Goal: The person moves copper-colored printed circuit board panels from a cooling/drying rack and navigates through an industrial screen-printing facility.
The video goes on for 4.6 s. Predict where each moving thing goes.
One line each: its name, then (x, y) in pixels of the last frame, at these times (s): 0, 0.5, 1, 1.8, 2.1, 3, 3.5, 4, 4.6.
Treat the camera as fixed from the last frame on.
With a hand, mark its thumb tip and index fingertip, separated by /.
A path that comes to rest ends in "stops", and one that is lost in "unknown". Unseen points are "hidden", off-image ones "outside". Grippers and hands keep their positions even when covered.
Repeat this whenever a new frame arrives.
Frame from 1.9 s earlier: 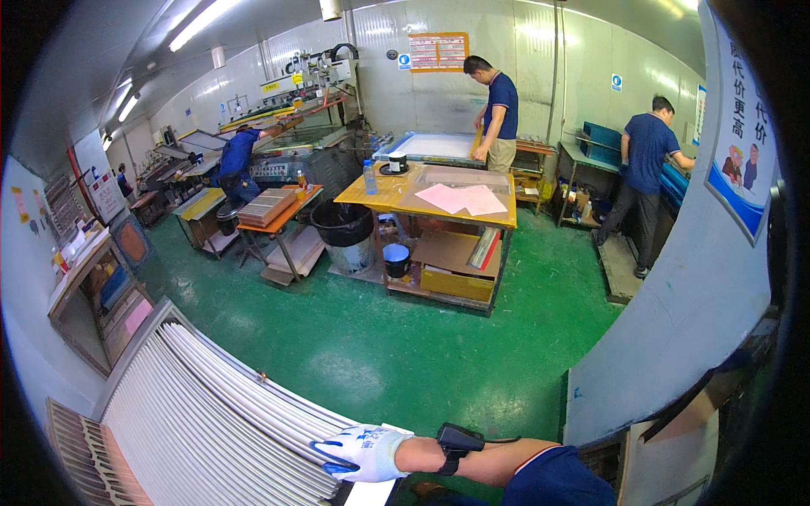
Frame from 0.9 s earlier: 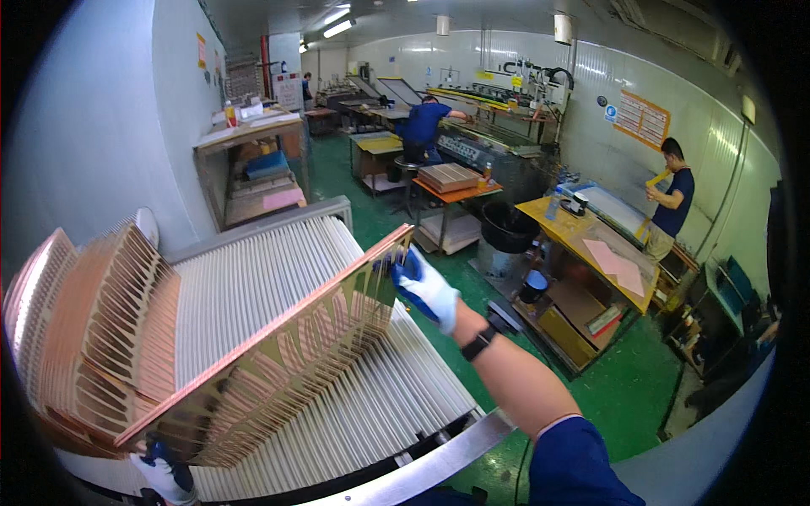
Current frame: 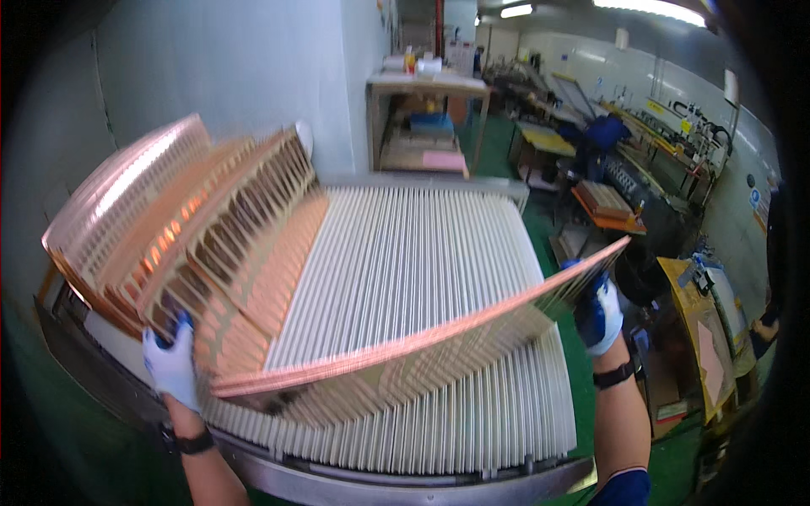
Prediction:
stack of copper circuit panels: (411, 354) (421, 346) (426, 341) (449, 340) (452, 337) (424, 348) (451, 333) (459, 328) (476, 343)
small batch of copper panels: (247, 259) (269, 231) (271, 239) hidden hidden hidden hidden hidden hidden
small batch of copper panels: hidden hidden hidden (195, 257) (208, 259) (245, 252) hidden hidden hidden
small batch of copper panels: hidden hidden hidden hidden hidden hidden (128, 291) (178, 259) (202, 232)
left hand: (173, 323)/(157, 311) (228, 254)/(213, 248) (167, 300)/(174, 297) (173, 346)/(162, 316) (147, 297)/(129, 297) (160, 307)/(167, 310) (312, 444)/(274, 353) (134, 300)/(122, 309) (170, 248)/(171, 258)

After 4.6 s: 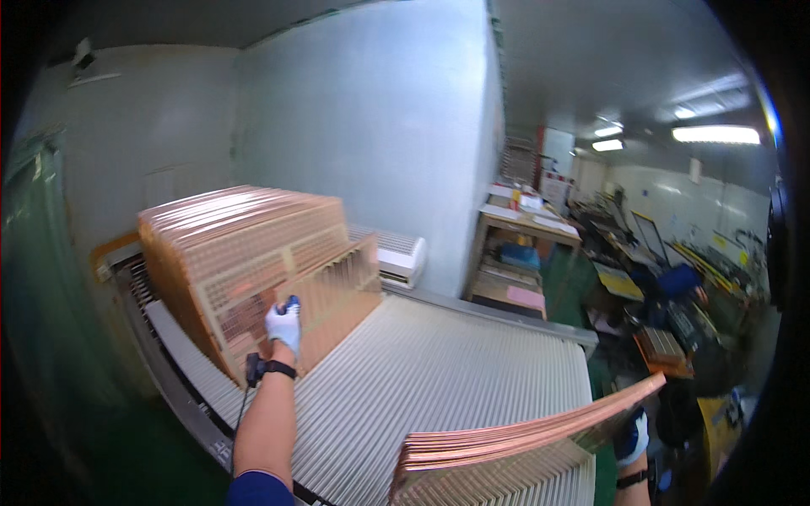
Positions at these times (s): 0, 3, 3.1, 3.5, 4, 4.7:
stack of copper circuit panels: (519, 458) (672, 444) (671, 448) (669, 430) (661, 396) (620, 341)
left hand: (290, 299)/(287, 307) (649, 453)/(641, 458) (651, 435)/(639, 445) (663, 393)/(655, 405) (633, 385)/(629, 393) (600, 327)/(597, 336)
right hand: (630, 408)/(621, 401) (673, 480)/(666, 480) (673, 485)/(670, 487) (672, 471)/(669, 473) (664, 456)/(667, 448) (643, 365)/(641, 369)

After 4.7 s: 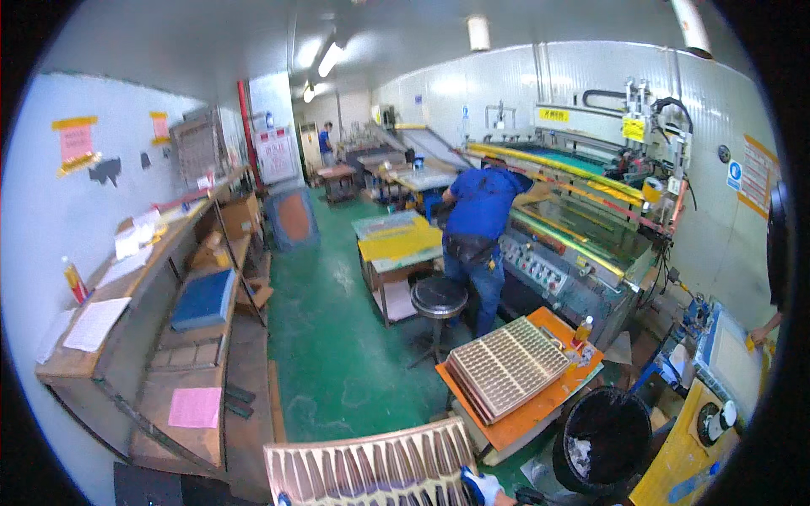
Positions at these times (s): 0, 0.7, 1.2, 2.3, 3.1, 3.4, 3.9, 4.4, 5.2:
stack of copper circuit panels: (373, 471) (332, 367) (316, 296) (319, 205) (356, 182) (366, 179) (376, 174) (379, 172) (350, 170)
left hand: (282, 493)/(292, 503) (264, 350)/(269, 365) (266, 298)/(261, 290) (294, 195)/(293, 200) (325, 181)/(323, 181) (337, 171)/(336, 175) (350, 160)/(350, 164) (358, 156)/(358, 160) (334, 162)/(335, 162)
right hand: (465, 476)/(465, 476) (394, 343)/(396, 358) (354, 280)/(355, 294) (335, 195)/(336, 201) (362, 170)/(362, 174) (371, 166)/(371, 169) (384, 167)/(383, 169) (386, 165)/(386, 168) (364, 160)/(364, 161)

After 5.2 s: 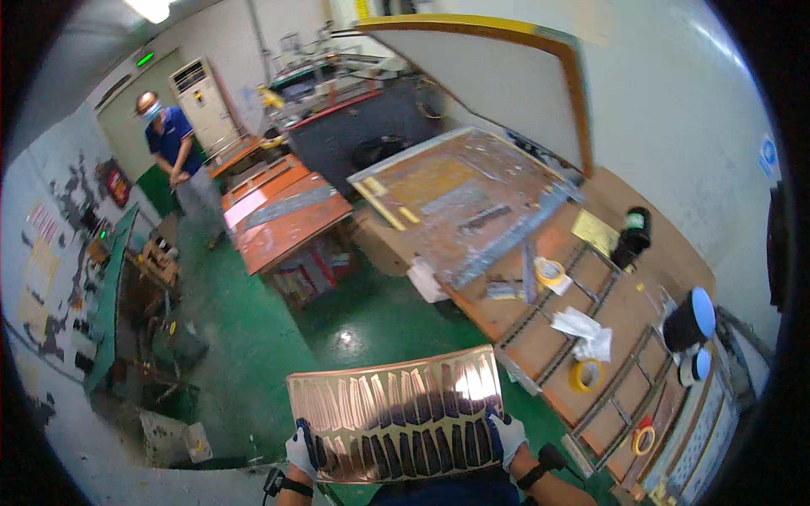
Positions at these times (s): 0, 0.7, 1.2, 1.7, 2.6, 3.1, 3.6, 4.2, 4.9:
stack of copper circuit panels: (399, 420) (299, 355) (262, 309) (233, 271) (254, 206) (261, 197) (271, 183) hidden hidden
left hand: (302, 421)/(313, 435) (229, 384)/(246, 393) (199, 325)/(207, 325) (175, 262)/(182, 265) (219, 212)/(223, 217) (231, 214)/(235, 217) (229, 217)/(231, 215) (281, 236)/(284, 242) (515, 373)/(514, 385)
right hand: (492, 414)/(489, 414) (354, 302)/(356, 312) (293, 255)/(291, 267) (265, 238)/(263, 246) (271, 170)/(279, 179) (275, 155)/(283, 159) (267, 211)/(281, 223) (237, 360)/(242, 381) (334, 503)/(333, 498)

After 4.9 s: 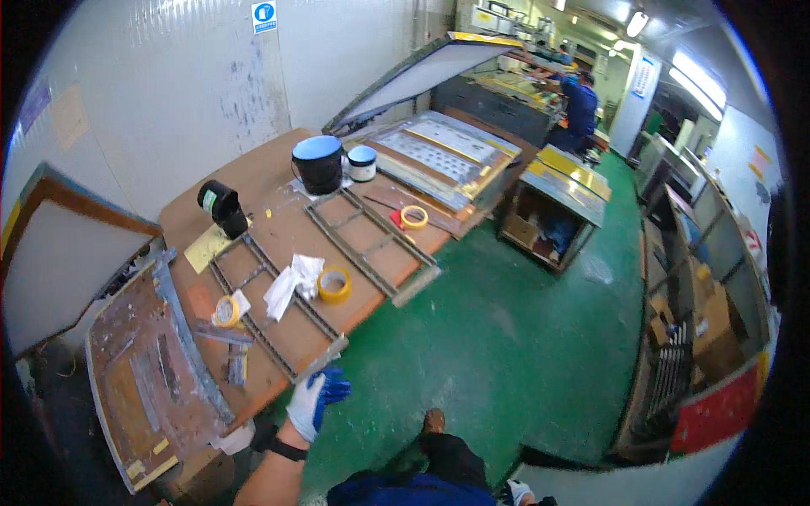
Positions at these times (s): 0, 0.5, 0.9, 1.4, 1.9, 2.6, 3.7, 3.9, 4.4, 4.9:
black bucket of blue ink: (318, 164) (318, 164) (318, 164) (318, 164) (309, 161) (321, 162) (326, 143) (320, 153) (438, 122) hidden
left hand: (326, 378)/(340, 378) (389, 310)/(395, 309) (383, 256)/(384, 258) (316, 207)/(322, 205) (291, 175)/(295, 186) (312, 188)/(302, 192) (307, 174)/(305, 176) (288, 171)/(297, 175) (467, 162)/(473, 173) (598, 197)/(598, 202)
right hand: (508, 480)/(504, 482) (501, 298)/(498, 301) (487, 292)/(485, 297) (476, 282)/(475, 288) (512, 296)/(512, 305) (490, 287)/(489, 292) (488, 286)/(486, 290) (480, 281)/(478, 289) (543, 321)/(537, 328) (600, 321)/(595, 325)

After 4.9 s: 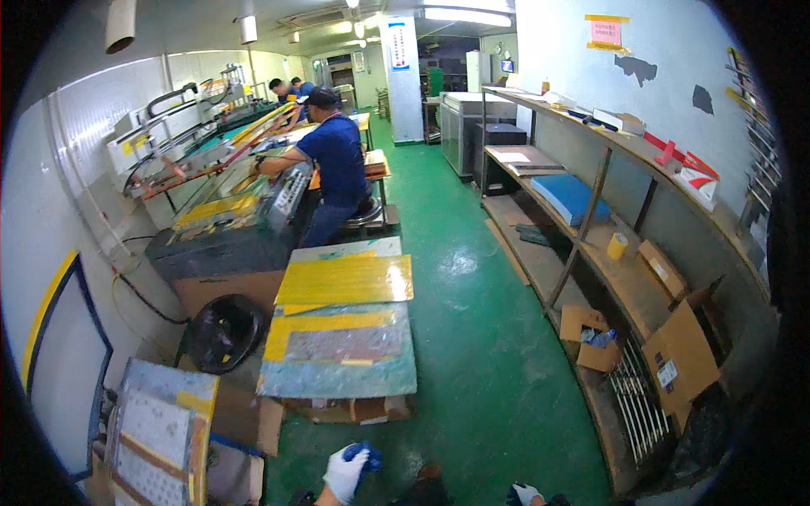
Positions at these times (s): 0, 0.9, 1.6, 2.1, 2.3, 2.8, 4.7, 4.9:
left hand: (367, 450)/(375, 451) (437, 204)/(442, 209) (424, 135)/(431, 141) (411, 131)/(416, 135) (398, 136)/(395, 139) (382, 156)/(377, 156) stops
right hand: (513, 483)/(509, 486) (526, 258)/(525, 263) (479, 180)/(479, 186) (456, 159)/(455, 162) (470, 159)/(470, 160) (455, 138)/(455, 139) (423, 121)/(423, 124) (420, 119)/(420, 122)

